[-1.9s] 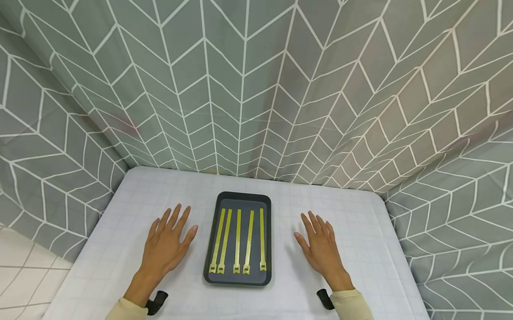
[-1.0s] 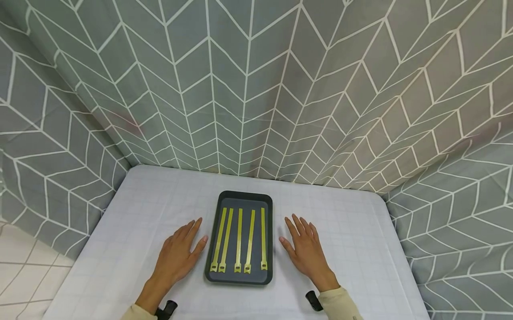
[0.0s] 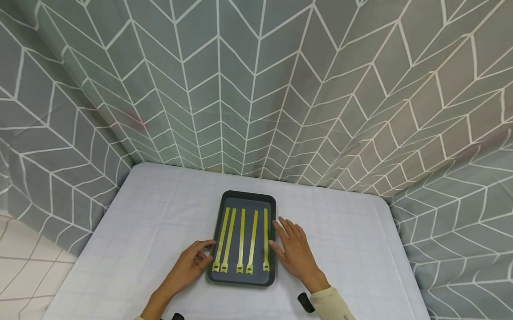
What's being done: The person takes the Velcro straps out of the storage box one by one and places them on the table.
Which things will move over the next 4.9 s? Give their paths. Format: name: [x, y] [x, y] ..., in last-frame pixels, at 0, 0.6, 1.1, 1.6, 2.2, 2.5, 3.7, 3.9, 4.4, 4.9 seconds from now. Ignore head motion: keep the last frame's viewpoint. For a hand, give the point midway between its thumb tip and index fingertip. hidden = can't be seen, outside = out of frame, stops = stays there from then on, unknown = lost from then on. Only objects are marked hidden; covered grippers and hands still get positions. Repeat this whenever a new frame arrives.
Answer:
right hand: [270, 234] [252, 239] [235, 243] [224, 240] [217, 238] [216, 239] [217, 242] [217, 242] [218, 239] [219, 234]

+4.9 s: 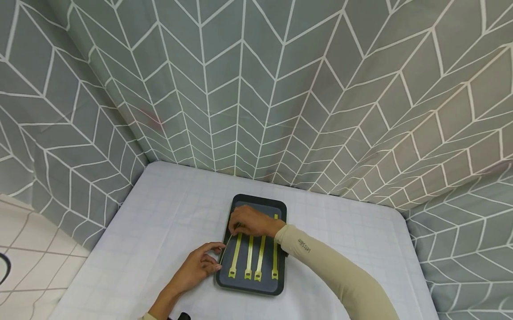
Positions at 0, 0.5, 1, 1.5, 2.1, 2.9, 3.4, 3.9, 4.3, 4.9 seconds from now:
yellow Velcro strap: [230, 237] [239, 225] [252, 216] [261, 207] [281, 208] [296, 221] [306, 232] [313, 240] [318, 246] [328, 251]
right hand: [229, 238] [237, 226] [252, 218] [262, 212] [278, 210] [295, 220] [305, 233] [313, 242] [320, 247] [329, 252]

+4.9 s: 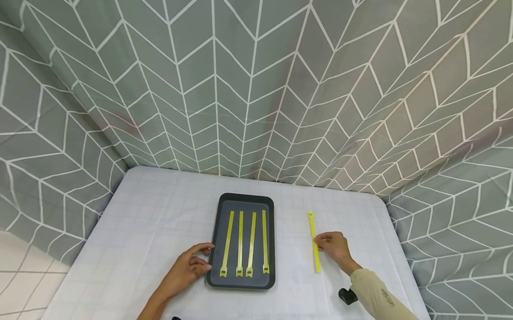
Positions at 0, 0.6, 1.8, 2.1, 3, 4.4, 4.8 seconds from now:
right hand: [316, 243] [323, 244] [324, 244] [324, 240] [305, 228] [261, 221] [249, 223]

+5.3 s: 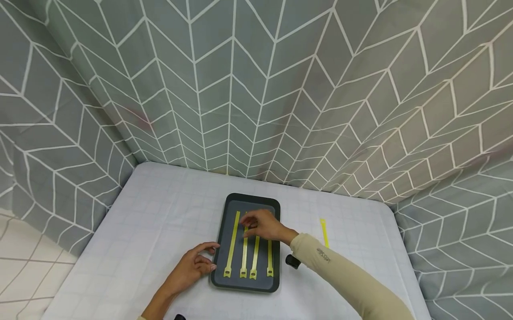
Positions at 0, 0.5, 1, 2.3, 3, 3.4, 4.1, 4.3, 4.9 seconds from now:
yellow Velcro strap: [233, 244] [233, 244] [233, 244] [232, 243] [233, 242] [231, 235] [234, 225] [239, 221] [256, 219]
right hand: [239, 232] [230, 238] [227, 245] [227, 250] [229, 248] [228, 241] [228, 231] [232, 228] [248, 219]

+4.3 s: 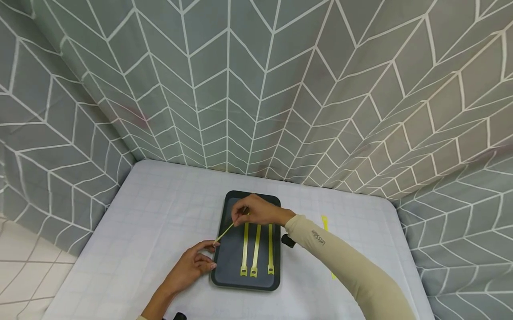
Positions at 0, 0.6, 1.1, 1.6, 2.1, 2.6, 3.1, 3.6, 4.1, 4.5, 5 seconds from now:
yellow Velcro strap: [238, 220] [256, 218] [272, 216] [290, 219] [299, 230] [312, 240] [320, 244] [324, 246] [323, 246] [324, 247] [314, 245]
right hand: [232, 227] [248, 218] [265, 212] [284, 215] [296, 226] [311, 235] [316, 240] [317, 241] [317, 241] [318, 241] [316, 235]

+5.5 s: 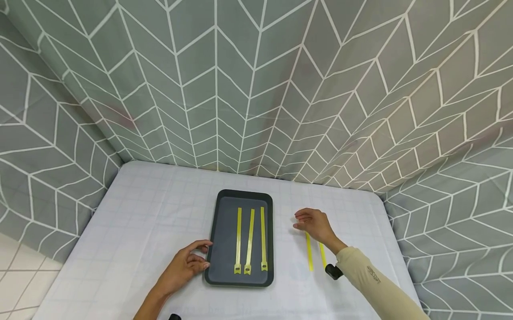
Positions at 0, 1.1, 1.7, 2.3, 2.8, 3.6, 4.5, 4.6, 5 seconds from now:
right hand: [294, 223] [262, 222] [244, 231] [236, 240] [234, 244] [235, 243] [234, 244] [234, 244] [232, 238]

